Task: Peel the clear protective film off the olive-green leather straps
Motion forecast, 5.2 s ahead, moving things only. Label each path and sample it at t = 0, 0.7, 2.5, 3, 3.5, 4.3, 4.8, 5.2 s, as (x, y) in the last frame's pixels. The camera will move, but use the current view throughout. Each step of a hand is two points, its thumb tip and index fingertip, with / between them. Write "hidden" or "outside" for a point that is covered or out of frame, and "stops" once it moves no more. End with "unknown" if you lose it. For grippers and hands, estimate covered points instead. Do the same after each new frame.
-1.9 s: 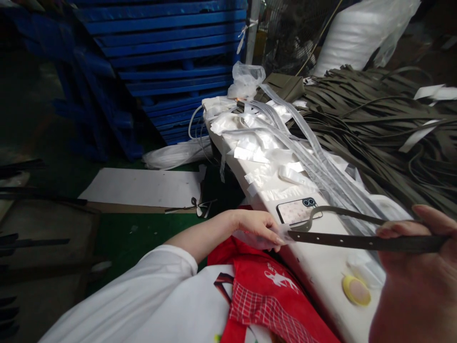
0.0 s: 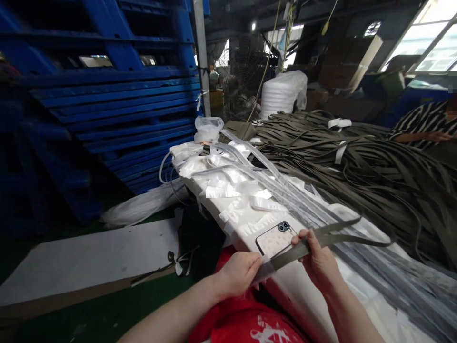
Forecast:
olive-green leather strap: (339, 233) (329, 239) (349, 271) (338, 261) (408, 242) outside outside (451, 235)
clear plastic sleeve: (263, 271) (278, 263) (234, 272) (232, 265) (335, 252) (324, 271) (301, 273) (309, 260)
left hand: (264, 259)/(261, 277) (276, 253)/(275, 265) (293, 275)/(287, 278) (311, 262)/(304, 264) (351, 239)/(341, 251) (449, 233)/(420, 248) outside/(428, 241) outside
right hand: (311, 230)/(303, 237) (296, 239)/(287, 251) unknown

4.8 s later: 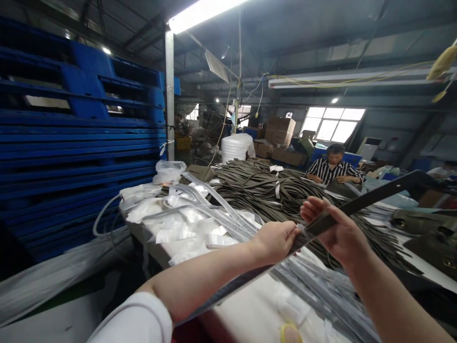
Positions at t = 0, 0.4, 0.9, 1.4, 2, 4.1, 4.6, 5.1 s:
olive-green leather strap: (307, 235) (294, 233) (283, 239) (277, 237) (259, 245) hidden hidden hidden
clear plastic sleeve: (228, 290) (236, 276) (249, 262) (243, 261) (238, 262) hidden hidden hidden
left hand: (299, 230)/(294, 240) (303, 216)/(301, 232) (307, 204)/(308, 220) (303, 198)/(303, 213) (304, 194)/(304, 209) (244, 274)/(246, 271) (231, 287)/(231, 291) (221, 266)/(217, 271)
right hand: (320, 204)/(307, 203) (310, 199)/(293, 199) (319, 189)/(297, 188) (338, 174)/(324, 175) (317, 188)/(308, 190) (314, 340)/(311, 326) outside/(286, 330) (231, 299)/(228, 295)

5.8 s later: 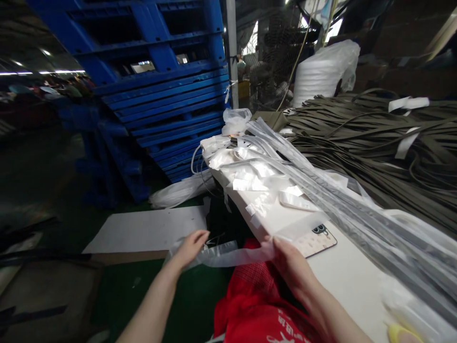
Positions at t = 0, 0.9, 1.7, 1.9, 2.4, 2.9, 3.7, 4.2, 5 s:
clear plastic sleeve: (232, 256) (265, 248) (255, 256) (254, 249) (230, 239) (224, 261) (238, 257) (246, 257) (268, 245)
left hand: (213, 236)/(212, 239) (263, 253)/(268, 259) (261, 265)/(268, 268) (257, 254)/(264, 270) (233, 233)/(239, 247) (244, 233)/(246, 248) (245, 230)/(249, 243) unknown
right hand: (273, 238)/(269, 238) (258, 258)/(255, 264) (262, 254)/(268, 264) (256, 250)/(266, 260) (252, 220)/(250, 222) (231, 260)/(231, 277) (231, 268)/(241, 276) (276, 217)/(273, 219) (276, 246)/(277, 253)

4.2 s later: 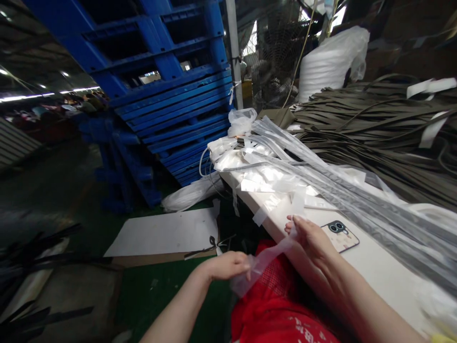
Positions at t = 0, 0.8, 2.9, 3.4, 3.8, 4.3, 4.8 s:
clear plastic sleeve: (263, 259) (285, 246) hidden hidden (350, 268) (345, 225) (345, 286)
olive-green leather strap: hidden hidden (399, 168) outside outside outside outside
right hand: (291, 217)/(288, 219) (294, 247)/(296, 254) (393, 168)/(396, 167) outside outside outside outside

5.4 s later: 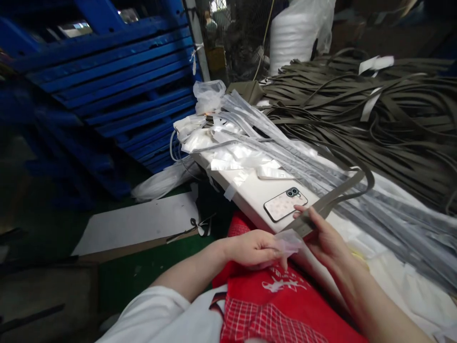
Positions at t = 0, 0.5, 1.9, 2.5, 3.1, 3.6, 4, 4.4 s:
clear plastic sleeve: (284, 244) (270, 233) (266, 240) (258, 245) (266, 248) (265, 238) (259, 242) (261, 238)
olive-green leather strap: (353, 181) (354, 191) (343, 192) (349, 215) (343, 197) (341, 191) (338, 189) (337, 192)
left hand: (286, 256)/(286, 273) (272, 243)/(275, 260) (266, 249)/(268, 266) (271, 246)/(272, 258) (276, 247)/(280, 266) (266, 240)/(277, 222) (268, 228)/(271, 244) (272, 226)/(273, 244)
right hand: (303, 210)/(296, 212) (294, 225)/(286, 220) (292, 217)/(285, 216) (382, 208)/(336, 209) (303, 219)/(276, 218) (286, 230)/(280, 238) (280, 226)/(281, 223) (304, 207)/(302, 214)

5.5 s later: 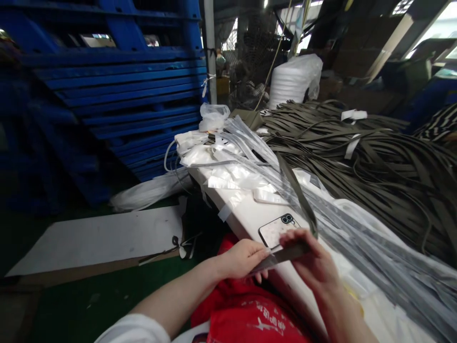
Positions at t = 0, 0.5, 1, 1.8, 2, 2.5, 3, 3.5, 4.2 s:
clear plastic sleeve: (263, 264) (273, 284) (277, 261) (269, 257) (275, 257) (277, 258) (310, 242) (308, 241) (336, 242)
olive-green leather strap: (308, 229) (297, 283) (342, 252) (340, 241) (344, 236) (343, 240) (360, 228) outside outside
left hand: (274, 251)/(271, 269) (280, 274)/(280, 287) (283, 251)/(281, 270) (281, 248)/(277, 266) (287, 244)/(285, 264) (287, 246)/(284, 266) (328, 227)/(325, 250) (435, 207)/(416, 235) outside

